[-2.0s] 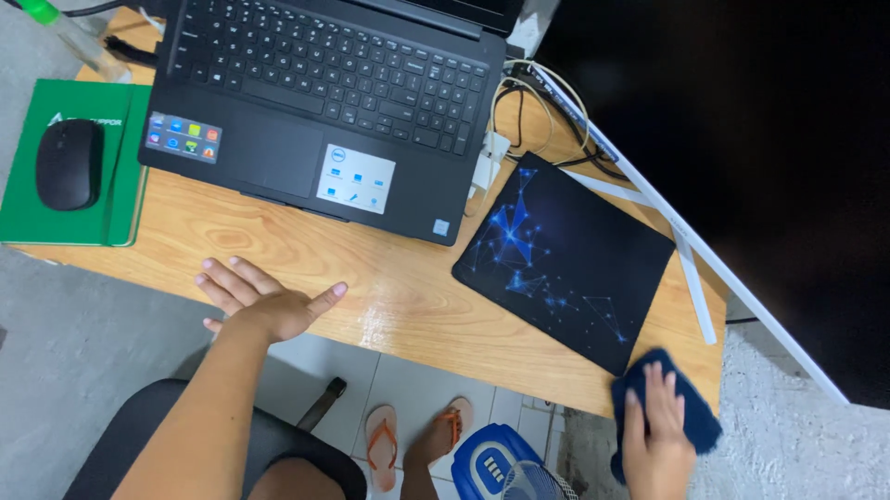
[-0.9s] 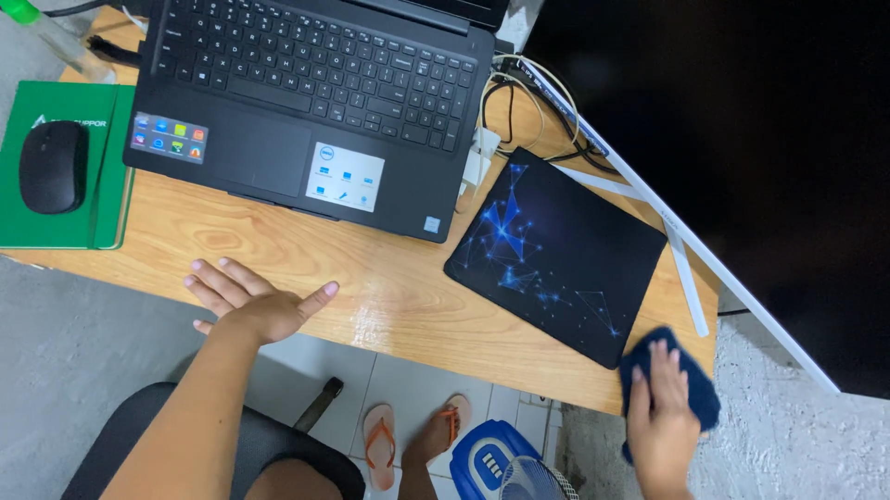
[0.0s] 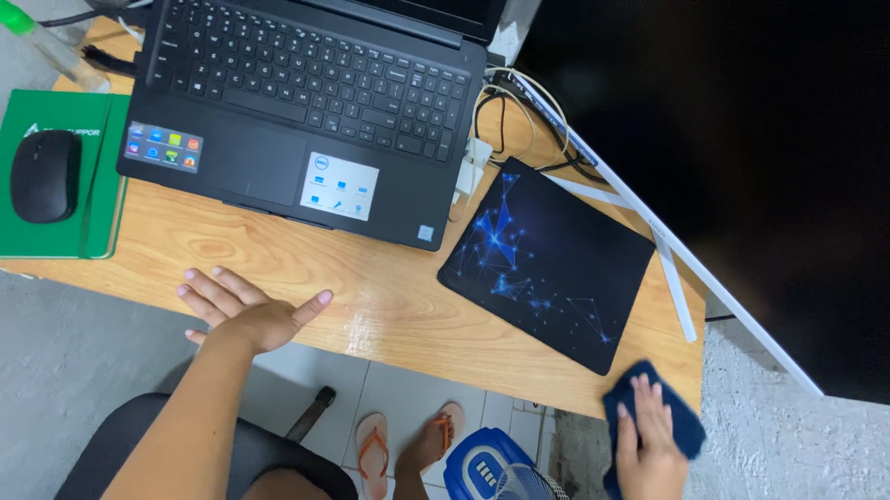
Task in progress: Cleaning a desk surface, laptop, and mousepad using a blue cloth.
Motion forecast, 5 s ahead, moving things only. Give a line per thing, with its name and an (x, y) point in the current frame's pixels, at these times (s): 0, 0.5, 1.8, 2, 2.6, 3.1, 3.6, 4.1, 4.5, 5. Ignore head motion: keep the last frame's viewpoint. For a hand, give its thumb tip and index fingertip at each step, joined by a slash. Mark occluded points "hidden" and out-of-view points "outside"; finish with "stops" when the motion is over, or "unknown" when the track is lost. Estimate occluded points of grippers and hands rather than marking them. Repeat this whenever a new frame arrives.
dark blue cloth: (652, 415) (652, 412) (657, 386) (653, 394) (645, 401) (655, 391) (489, 362) (474, 363) (469, 346) (440, 332)
right hand: (624, 411)/(638, 382) (625, 408)/(641, 381) (627, 376)/(644, 345) (623, 387)/(638, 360) (616, 391)/(634, 363) (634, 373)/(658, 349) (454, 375)/(457, 334) (447, 395)/(435, 350) (437, 368)/(430, 329) (412, 361)/(398, 319)

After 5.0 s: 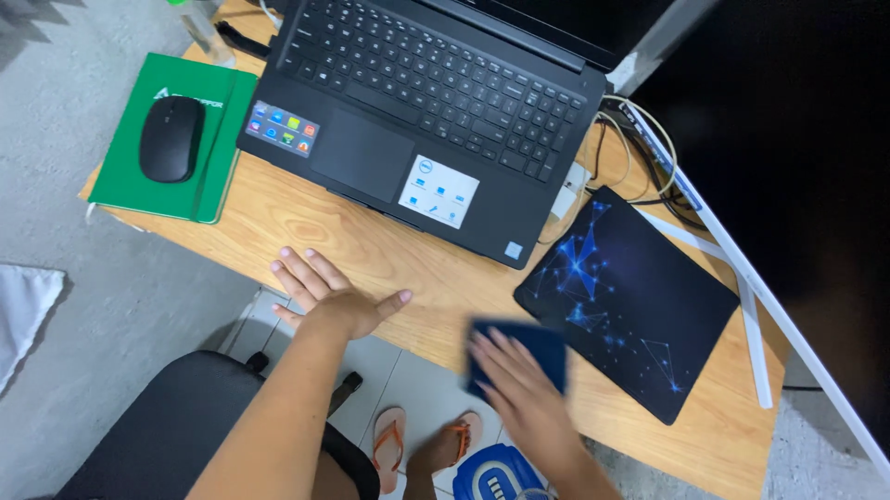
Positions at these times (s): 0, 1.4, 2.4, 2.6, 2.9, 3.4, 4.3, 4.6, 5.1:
dark blue cloth: (516, 364) (534, 363) (474, 324) (457, 291) (529, 390) (449, 282) (490, 329) (504, 365) (523, 359)
right hand: (482, 387)/(475, 343) (496, 374)/(497, 336) (440, 340)/(434, 302) (424, 309)/(414, 271) (493, 412)/(490, 370) (416, 295)/(405, 259) (453, 343)/(451, 304) (464, 387)/(460, 344) (480, 370)/(484, 326)

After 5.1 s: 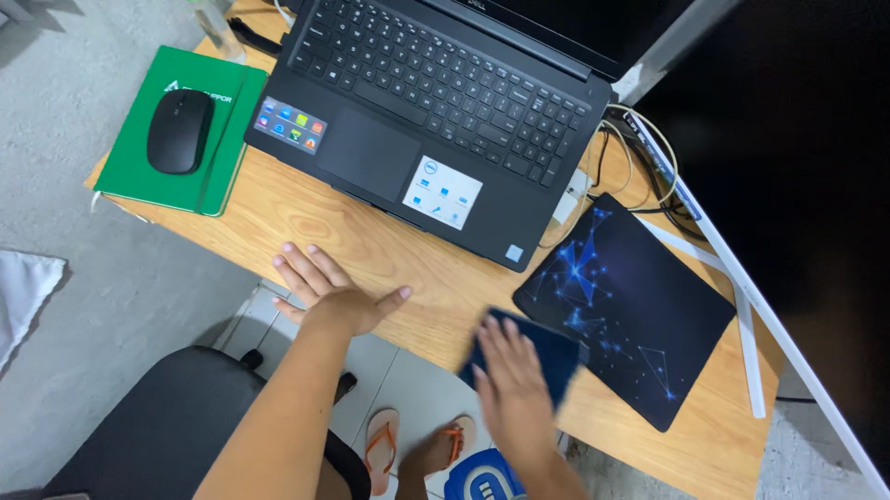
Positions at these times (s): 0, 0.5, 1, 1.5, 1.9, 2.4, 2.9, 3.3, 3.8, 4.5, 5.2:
dark blue cloth: (523, 361) (587, 415) (484, 346) (581, 411) (470, 329) (565, 407) (535, 392) (543, 393) (545, 391) (454, 289) (447, 264)
left hand: (414, 292)/(309, 248) (413, 291)/(310, 247) (414, 291)/(311, 247) (414, 293)/(310, 249) (416, 291)/(309, 247) (417, 293)/(312, 250) (415, 294)/(312, 250) (412, 293)/(309, 251) (413, 290)/(310, 251) (403, 288)/(311, 241) (291, 183)/(280, 171)
right hand: (479, 371)/(484, 327) (545, 434)/(549, 389) (439, 364)/(439, 320) (540, 426)/(543, 384) (431, 347)/(427, 304) (523, 430)/(525, 386) (497, 422)/(491, 372) (500, 408)/(507, 363) (503, 421)/(502, 370) (414, 302)/(410, 263) (409, 280)/(412, 241)

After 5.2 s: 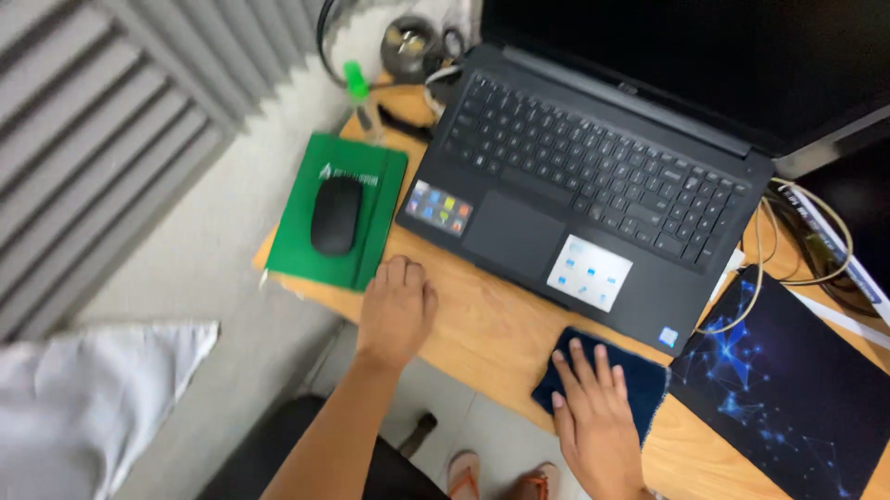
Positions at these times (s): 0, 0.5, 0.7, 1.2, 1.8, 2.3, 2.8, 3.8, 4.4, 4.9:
dark blue cloth: (602, 386) (526, 326) (486, 297) (615, 396) (580, 385) (509, 342) (616, 410) (533, 357) (567, 377) (574, 408)
left hand: (430, 288)/(420, 276) (434, 273)/(429, 262) (429, 263)/(423, 257) (432, 266)/(427, 261) (429, 276)/(421, 272) (425, 278)/(417, 269) (425, 274)/(414, 267) stops
right hand: (558, 398)/(560, 356) (485, 344)/(484, 301) (445, 308)/(447, 263) (569, 380)/(596, 351) (535, 396)/(551, 356) (471, 352)/(500, 307) (580, 406)/(609, 373) (492, 356)/(518, 314) (526, 369)/(553, 336) (536, 430)/(541, 385)

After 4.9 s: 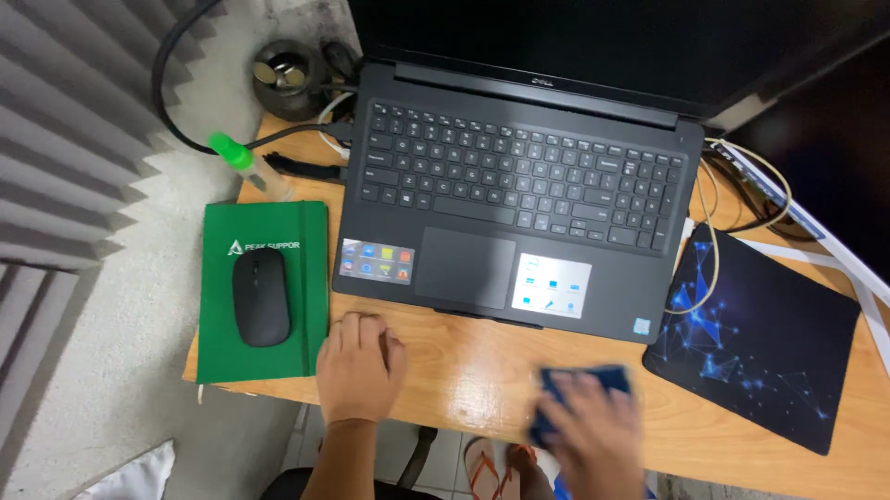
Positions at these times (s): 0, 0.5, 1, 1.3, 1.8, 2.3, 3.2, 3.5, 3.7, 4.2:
dark blue cloth: (583, 408) (493, 378) (618, 412) (508, 393) (760, 479) outside outside outside outside outside
left hand: (394, 334)/(382, 332) (390, 332)/(379, 332) (386, 338)/(375, 336) (384, 342)/(371, 341) (363, 364)/(349, 374) (476, 396)/(414, 412) (496, 394)/(426, 413) (495, 393)/(425, 408) stops
right hand: (554, 441)/(545, 399) (467, 398)/(474, 351) (581, 426)/(587, 388) (481, 424)/(472, 378) outside/(720, 462) outside outside outside outside outside

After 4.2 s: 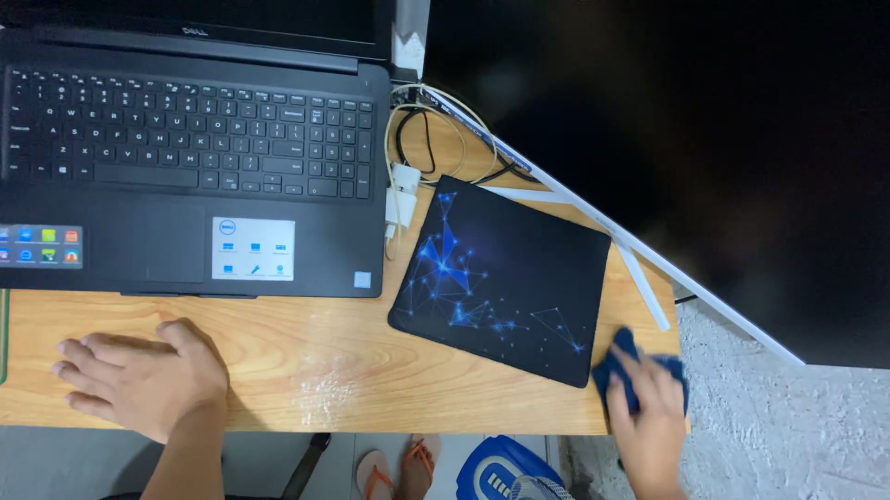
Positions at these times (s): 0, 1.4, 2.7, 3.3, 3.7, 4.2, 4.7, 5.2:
dark blue cloth: (640, 379) (643, 352) (630, 379) (633, 387) (620, 376) (637, 406) (629, 361) (626, 363)
left hand: (167, 325)/(76, 340) (165, 320)/(79, 337) (163, 318)/(74, 333) (160, 314)/(73, 327) stops
right hand: (614, 381)/(618, 351) (635, 350)/(644, 333) (605, 382)/(606, 352) (614, 386)/(620, 360) (605, 374)/(606, 349) (621, 403)/(624, 384) (612, 357)/(615, 339) (614, 356)/(614, 335)

